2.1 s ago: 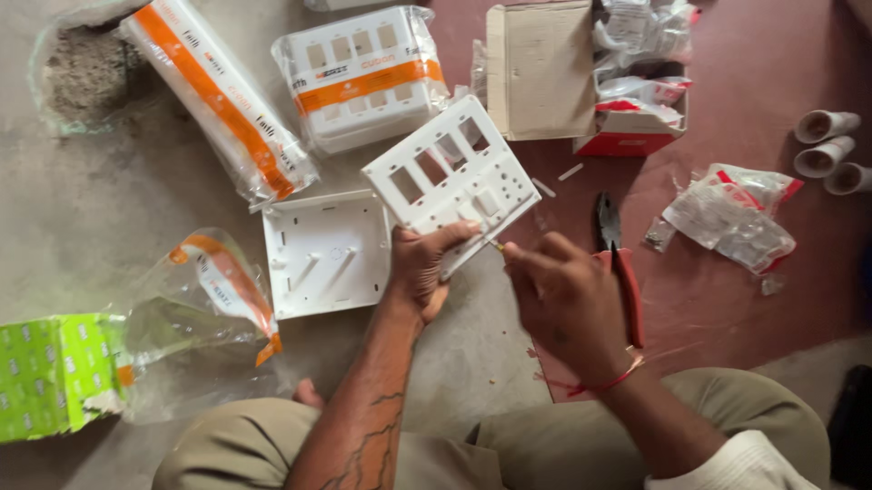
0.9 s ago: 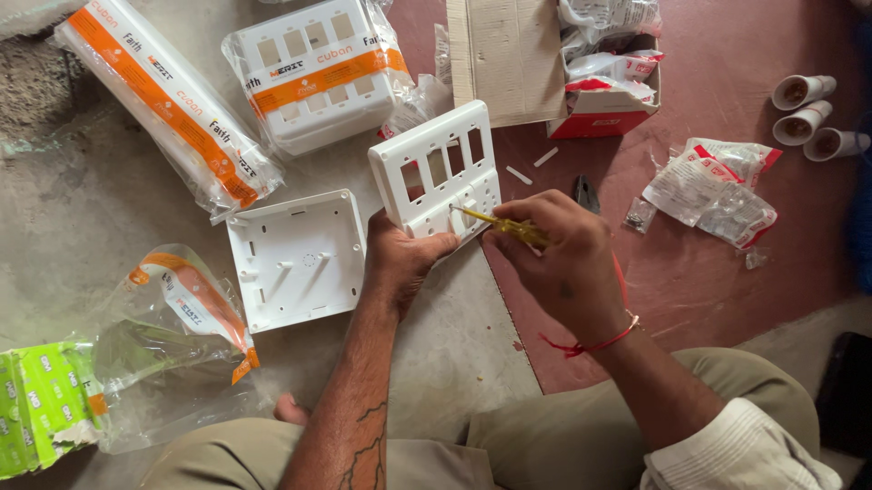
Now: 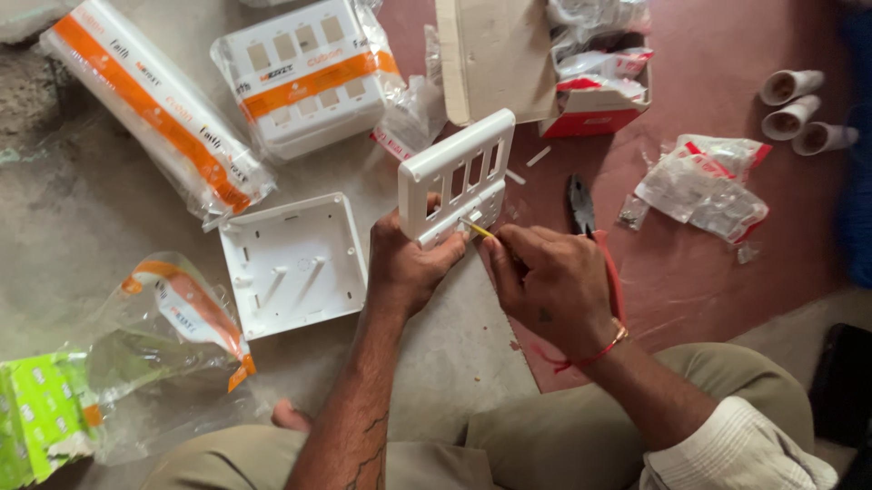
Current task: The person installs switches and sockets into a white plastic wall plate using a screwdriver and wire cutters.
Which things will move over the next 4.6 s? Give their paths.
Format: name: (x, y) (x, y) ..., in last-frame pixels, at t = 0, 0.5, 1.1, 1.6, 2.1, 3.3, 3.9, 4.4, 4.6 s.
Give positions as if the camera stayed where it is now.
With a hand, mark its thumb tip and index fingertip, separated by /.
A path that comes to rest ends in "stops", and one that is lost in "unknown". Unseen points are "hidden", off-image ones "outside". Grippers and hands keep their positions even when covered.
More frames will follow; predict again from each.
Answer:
white plastic wall plate with switches and sockets: (458, 182) (464, 186) (455, 184) (450, 181) (448, 183) (461, 181) (393, 165) (406, 167) (411, 166)
left hand: (463, 236)/(451, 209) (467, 240)/(454, 213) (468, 235)/(456, 206) (462, 234)/(452, 204) (462, 234)/(449, 201) (461, 234)/(451, 205) (415, 212)/(400, 182) (430, 219)/(415, 184) (437, 223)/(423, 183)
right hand: (488, 241)/(498, 247) (492, 251)/(508, 241) (488, 239)/(490, 237) (487, 252)/(491, 225) (480, 256)/(486, 233) (491, 235)/(503, 242) (488, 248)/(504, 228) stops

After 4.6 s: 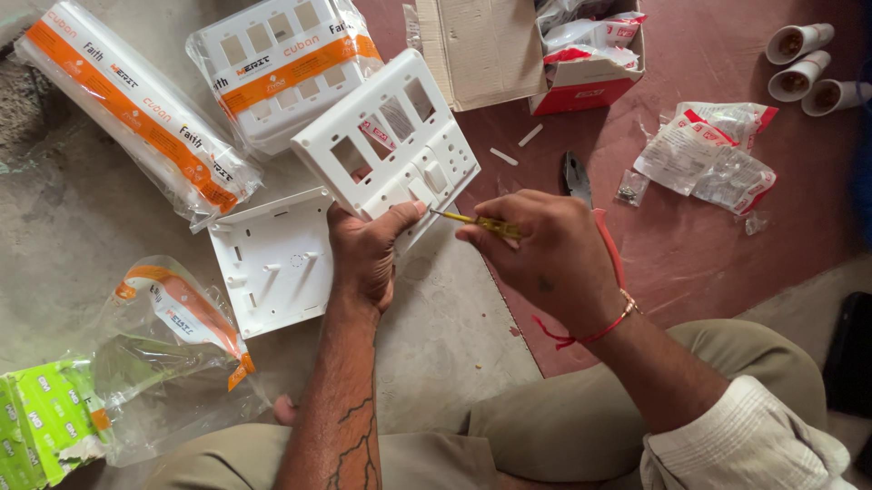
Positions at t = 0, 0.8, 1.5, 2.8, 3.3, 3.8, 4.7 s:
white plastic wall plate with switches and sockets: (388, 152) (401, 167) (401, 167) (409, 167) stops
left hand: (418, 209)/(402, 170) (425, 221)/(415, 189) (425, 227)/(413, 194) (432, 230)/(419, 191) (433, 234)/(425, 195) (437, 235)/(430, 193) (432, 228)/(415, 184)
right hand: (459, 234)/(480, 212) (462, 246)/(481, 221) (460, 239)/(477, 222) (467, 239)/(492, 234) (470, 250)/(489, 224) (473, 237)/(502, 236) (477, 231)/(499, 225)

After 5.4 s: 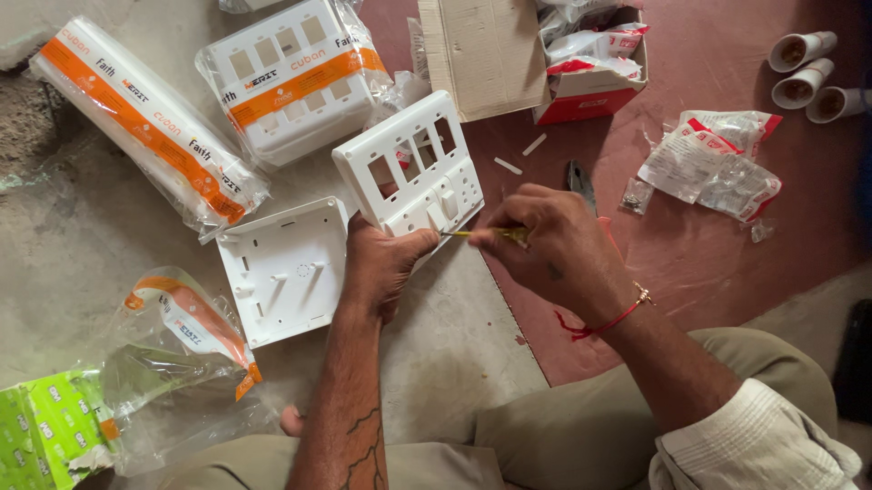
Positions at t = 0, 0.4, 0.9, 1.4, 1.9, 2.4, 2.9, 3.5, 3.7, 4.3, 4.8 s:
white plastic wall plate with switches and sockets: (411, 174) (417, 172) (415, 170) (414, 170) (412, 167) (401, 172) (415, 191) (414, 193) (414, 189) stops
yellow screwdriver: (485, 234) (487, 234) (486, 239) (480, 241) (470, 233) (460, 224) (473, 242) (453, 244) (453, 241) (455, 247) (464, 247)
left hand: (437, 234)/(421, 191) (442, 236)/(428, 195) (439, 234)/(427, 196) (439, 234)/(429, 192) (437, 229)/(431, 192) (425, 222)/(414, 194) (424, 234)/(424, 208) (428, 235)/(428, 209) stops
right hand: (475, 243)/(501, 233) (477, 250)/(500, 234) (470, 244)/(488, 243) (468, 248)/(481, 244) (477, 255)/(487, 231) (462, 216)/(477, 235) (460, 253)/(482, 254) (470, 256)/(483, 244) (479, 251)/(488, 246) (469, 260)/(483, 243) (469, 265)/(482, 241)

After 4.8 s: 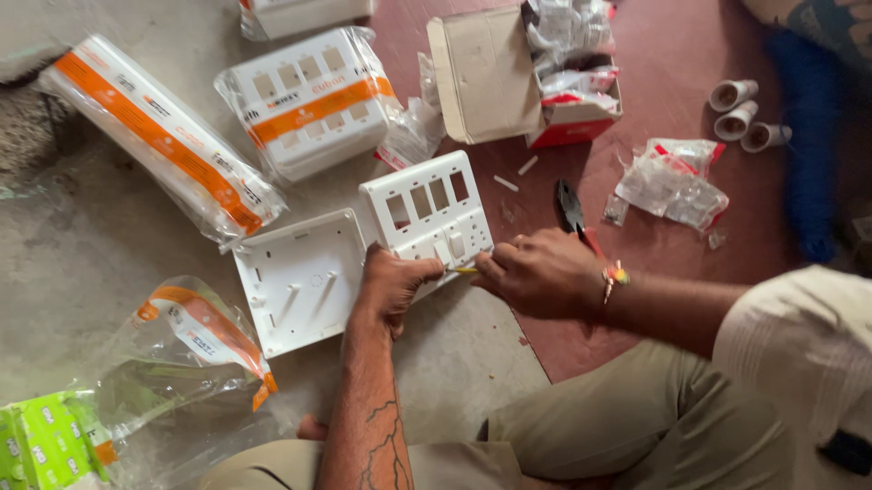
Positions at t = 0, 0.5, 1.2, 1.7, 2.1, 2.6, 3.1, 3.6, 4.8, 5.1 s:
yellow screwdriver: (473, 271) (469, 272) (468, 270) (468, 266) (471, 266) (471, 268) (473, 266) (477, 270) (510, 226) (513, 218)
left hand: (442, 268)/(437, 239) (443, 268)/(439, 235) (444, 265)/(443, 240) (445, 263)/(442, 243) (445, 262)/(442, 246) (443, 263)/(439, 240) (445, 262)/(436, 238) (440, 264)/(436, 236) (434, 254)/(454, 227) (437, 249)/(457, 220)
right hand: (480, 287)/(489, 265) (491, 282)/(501, 276) (475, 266)/(491, 276) (480, 273)/(504, 269) (478, 263)/(490, 276) (482, 279)/(499, 269) (493, 276)/(496, 271) (479, 274)/(494, 277) (483, 277)/(480, 204) (485, 260)/(479, 199)

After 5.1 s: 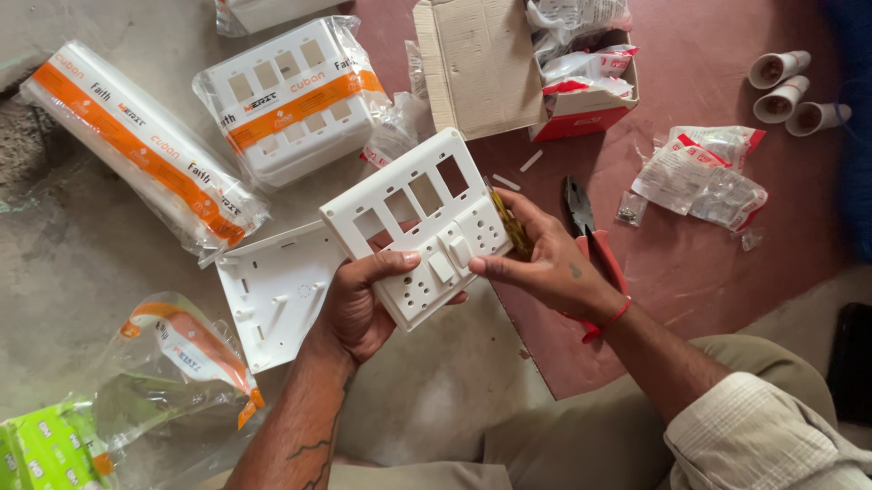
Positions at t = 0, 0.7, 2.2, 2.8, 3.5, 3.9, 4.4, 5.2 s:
white plastic wall plate with switches and sockets: (417, 226) (424, 226) (420, 229) (422, 233) (423, 231) (432, 234) (428, 234) (421, 240)
yellow screwdriver: (507, 218) (507, 219) (510, 225) (523, 249) (503, 253) (514, 255) (515, 252) (485, 232)
left hand: (411, 258)/(444, 220) (431, 254)/(440, 225) (426, 265)/(435, 227) (433, 265)/(435, 227) (437, 266)/(434, 231) (445, 272)/(444, 238) (443, 268)/(440, 235) (427, 258)/(422, 250)
right hand: (471, 266)/(473, 195) (464, 267)/(487, 202) (468, 279)/(490, 213) (514, 261)/(514, 237) (497, 271)/(499, 246) (498, 270)/(515, 239) (505, 266)/(522, 245) (452, 281)/(489, 206)

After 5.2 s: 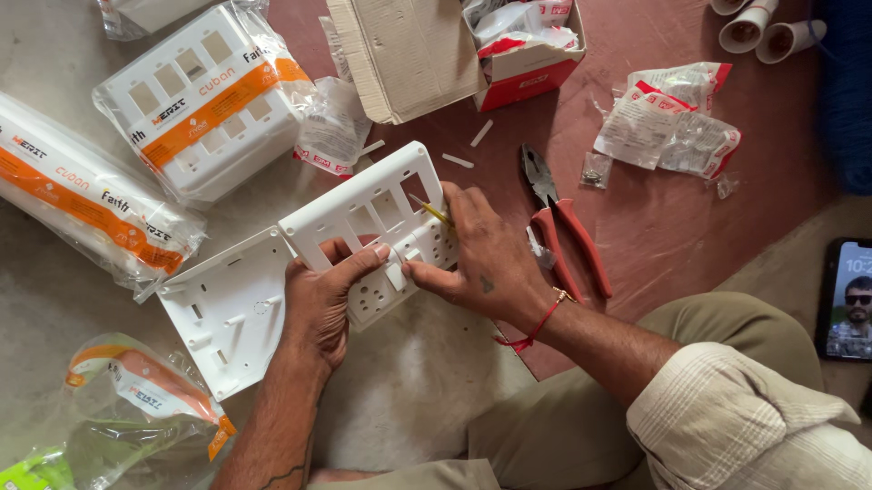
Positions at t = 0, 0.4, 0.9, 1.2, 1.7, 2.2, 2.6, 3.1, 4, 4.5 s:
white plastic wall plate with switches and sockets: (373, 233) (373, 238) (374, 242) (378, 243) (382, 240) (381, 243) (382, 234) (388, 253) (386, 264) (386, 264)
yellow screwdriver: (439, 215) (442, 216) (439, 223) (439, 222) (471, 243) (476, 198) (467, 206) (465, 199) (491, 234) (477, 243)
left hand: (380, 252)/(378, 243) (390, 270)/(386, 233) (392, 258)/(376, 248) (395, 258)/(382, 249) (398, 252)/(381, 251) (391, 254)/(376, 246) (386, 248)/(380, 237) (316, 265)/(378, 249) (317, 231)/(385, 218) (329, 237)/(381, 220)
right hand: (410, 271)/(441, 187) (415, 273)/(437, 201) (413, 279)/(442, 196) (419, 277)/(446, 216) (458, 259)/(463, 225) (458, 224)/(473, 194) (447, 233)/(446, 207) (449, 205)/(443, 217) (488, 236)/(492, 225) (472, 256)/(465, 241)

